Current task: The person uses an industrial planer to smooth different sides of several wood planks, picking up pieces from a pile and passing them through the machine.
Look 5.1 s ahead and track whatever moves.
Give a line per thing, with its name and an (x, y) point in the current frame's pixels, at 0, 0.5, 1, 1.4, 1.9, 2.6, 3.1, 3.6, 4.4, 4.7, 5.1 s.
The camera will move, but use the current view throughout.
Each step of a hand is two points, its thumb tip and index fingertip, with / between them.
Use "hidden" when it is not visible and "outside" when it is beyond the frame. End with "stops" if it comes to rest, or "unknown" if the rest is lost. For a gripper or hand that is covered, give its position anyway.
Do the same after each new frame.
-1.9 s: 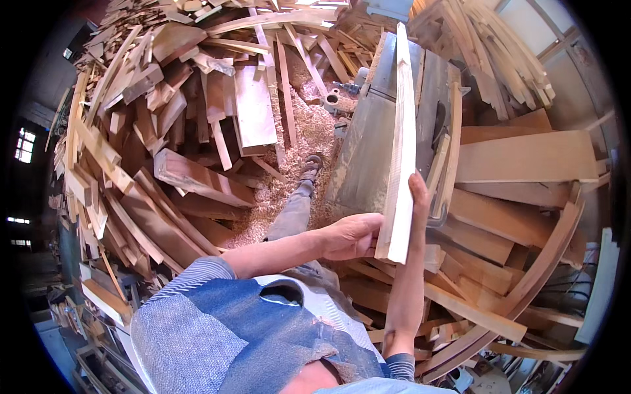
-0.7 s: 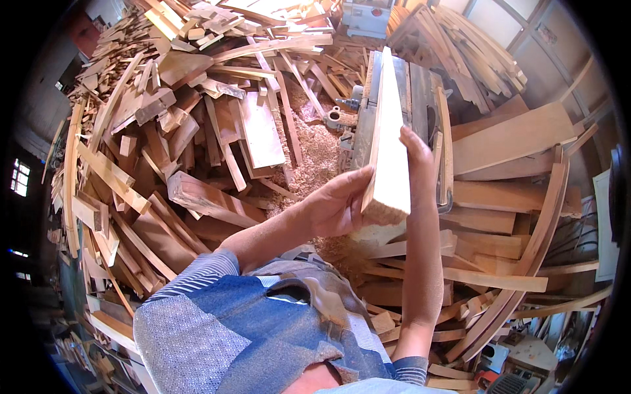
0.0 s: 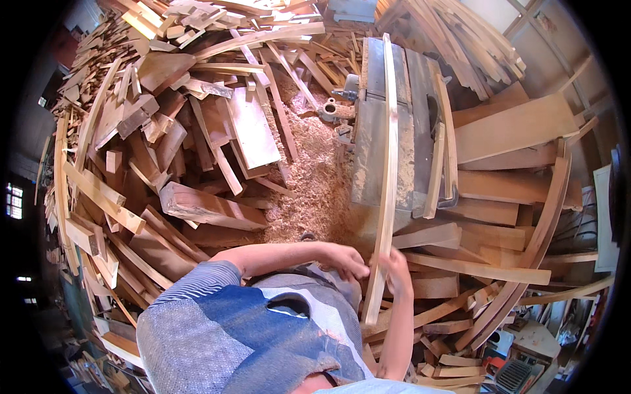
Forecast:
long pale wooden plank: (389, 177) (390, 210) (400, 238) (412, 256) (421, 253) (423, 238) (425, 232) (426, 224) (430, 217) (431, 214) (431, 212)
left hand: (368, 269)/(362, 274) (391, 179)/(397, 192) (403, 242)/(392, 242) (421, 223)/(421, 215) (430, 217)/(429, 209) (431, 201)/(429, 194) (431, 196)/(429, 190) (431, 187)/(428, 183) (433, 180)/(432, 175) (433, 176)/(431, 172) (435, 196)/(433, 190)
right hand: (380, 256)/(378, 254) (361, 368)/(357, 365) (383, 327)/(377, 332) (390, 343)/(384, 346) (408, 333)/(401, 337) (409, 321)/(402, 326) (414, 313)/(406, 318) (414, 307)/(406, 313) (422, 297)/(413, 302) (423, 294)/(413, 301) (424, 289)/(413, 298)

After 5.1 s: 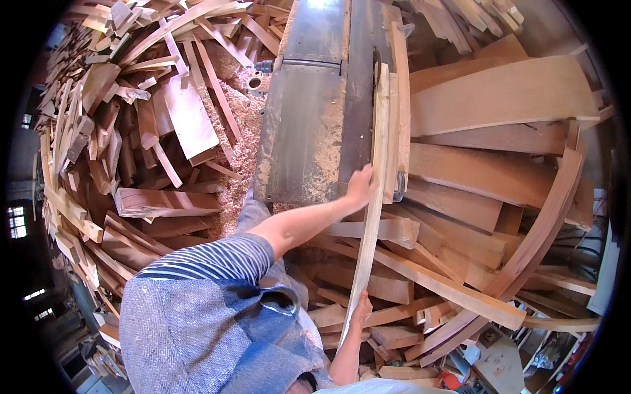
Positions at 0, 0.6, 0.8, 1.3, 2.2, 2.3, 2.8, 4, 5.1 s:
long pale wooden plank: (375, 199) (372, 215) (373, 213) (375, 202) (380, 171) (380, 172) (383, 167) (386, 148) (384, 141)
left hand: (377, 180)/(375, 172) (376, 177)/(374, 167) (376, 173)/(374, 163) (377, 164)/(375, 155) (379, 150)/(377, 142) (379, 163)/(378, 154) (377, 181)/(378, 170) (379, 153)/(380, 145) (376, 186)/(379, 178)
right hand: (366, 290)/(357, 296) (368, 282)/(361, 286) (369, 279)/(361, 284) (371, 270)/(361, 277) (375, 254)/(365, 259) (376, 249)/(367, 254) (380, 234)/(371, 240) (378, 215)/(374, 228) (373, 268)/(366, 270)

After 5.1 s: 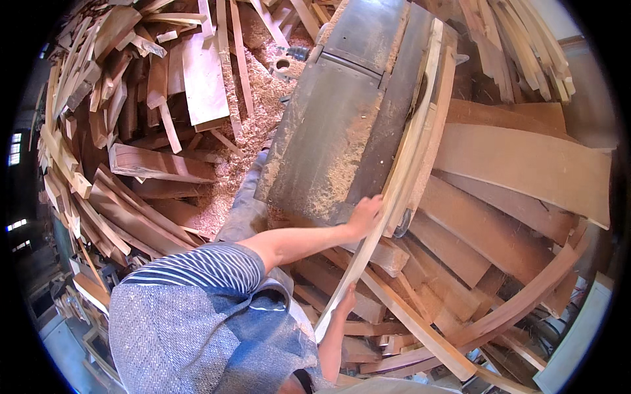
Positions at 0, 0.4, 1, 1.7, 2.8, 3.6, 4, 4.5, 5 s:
long pale wooden plank: (401, 167) (406, 157) (411, 146) (412, 139) (417, 117) (418, 118) (419, 115) (422, 111) (425, 101)
left hand: (381, 213)/(385, 206) (387, 203)/(390, 194) (395, 176)/(400, 169) (397, 176)/(397, 170) (394, 182)/(399, 173) (396, 182)/(399, 173) (399, 179)/(401, 171) (384, 212)/(388, 204) (389, 199)/(393, 191)
right hand: (354, 285)/(346, 282) (366, 264)/(356, 264) (376, 241)/(366, 244) (358, 277)/(348, 277) (380, 233)/(368, 237) (358, 270)/(344, 273) (361, 265)/(349, 273) (367, 254)/(355, 262) (375, 240)/(362, 246)

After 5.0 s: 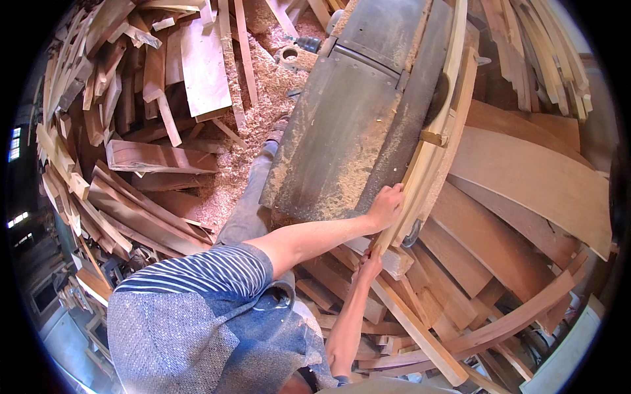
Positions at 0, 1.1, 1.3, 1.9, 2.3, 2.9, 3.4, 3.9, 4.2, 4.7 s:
long pale wooden plank: (444, 106) (443, 107) (444, 102) (443, 104) (445, 101) (451, 82) (452, 67) (454, 62) stops
left hand: (399, 206)/(403, 199) (401, 206)/(402, 196) (403, 201)/(404, 191) (404, 197)/(403, 189) (404, 193)/(403, 184) (220, 201)/(217, 190) (213, 238)/(209, 232) (210, 240)/(204, 228) (206, 240)/(204, 227) (205, 235)/(196, 234)
right hand: (382, 245)/(368, 250) (393, 217)/(387, 213) (396, 212)/(388, 208) (394, 226)/(406, 210) (403, 216)/(410, 198) (415, 189)/(419, 172) (423, 171)/(427, 156) (426, 159)/(431, 146) (427, 156)/(431, 150) (431, 145)/(436, 128)

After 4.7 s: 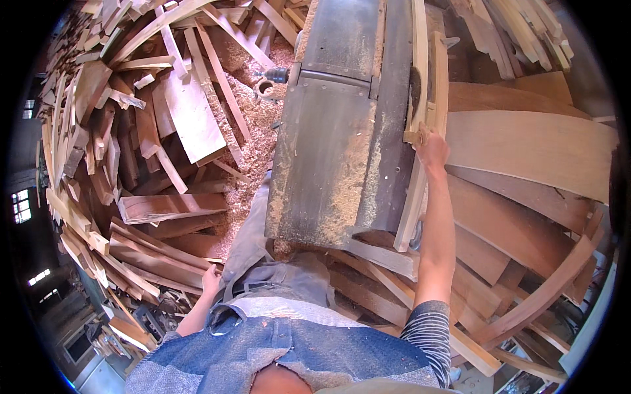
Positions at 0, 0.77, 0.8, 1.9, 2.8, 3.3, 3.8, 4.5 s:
long pale wooden plank: (421, 49) (423, 26) (424, 26) (361, 229) outside outside hidden hidden
left hand: (226, 271)/(217, 272) (216, 270)/(209, 269) (215, 271)/(209, 269) (354, 193)/(362, 197) outside outside (251, 261)/(253, 250) (187, 270)/(186, 263)
right hand: (419, 142)/(420, 124) (435, 112)/(438, 92) (437, 109)/(441, 91) (314, 366)/(327, 344) (236, 326)/(245, 333) outside outside (308, 307)/(311, 307)

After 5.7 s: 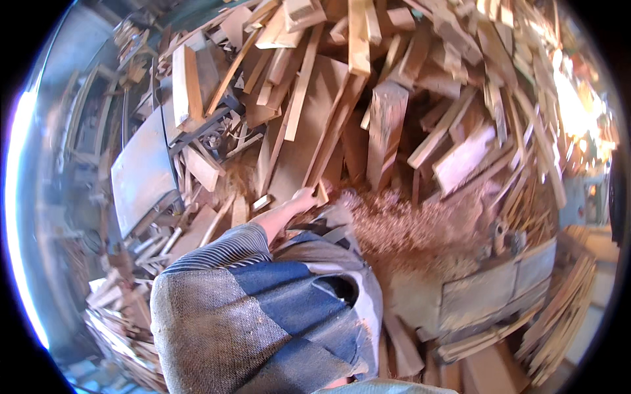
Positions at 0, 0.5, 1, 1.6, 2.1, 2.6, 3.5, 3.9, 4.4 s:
thick pale plank with a knot: (359, 28) (359, 28) (370, 24) (362, 29) (344, 48) (318, 16) outside outside outside
left hand: (321, 199)/(315, 196) (350, 137)/(338, 139) (366, 58)/(362, 70) (360, 94)/(384, 104) (353, 124)/(382, 134) (306, 33)/(351, 8) (327, 6)/outside (340, 14)/outside (335, 19)/outside
right hand: (373, 276)/(378, 272) (367, 281)/(373, 279) (360, 281)/(366, 280) (406, 223)/(407, 221) (394, 129)/(378, 135) (422, 131)/(406, 131) (433, 191)/(420, 186) (434, 194)/(422, 188) (430, 195)/(420, 190)

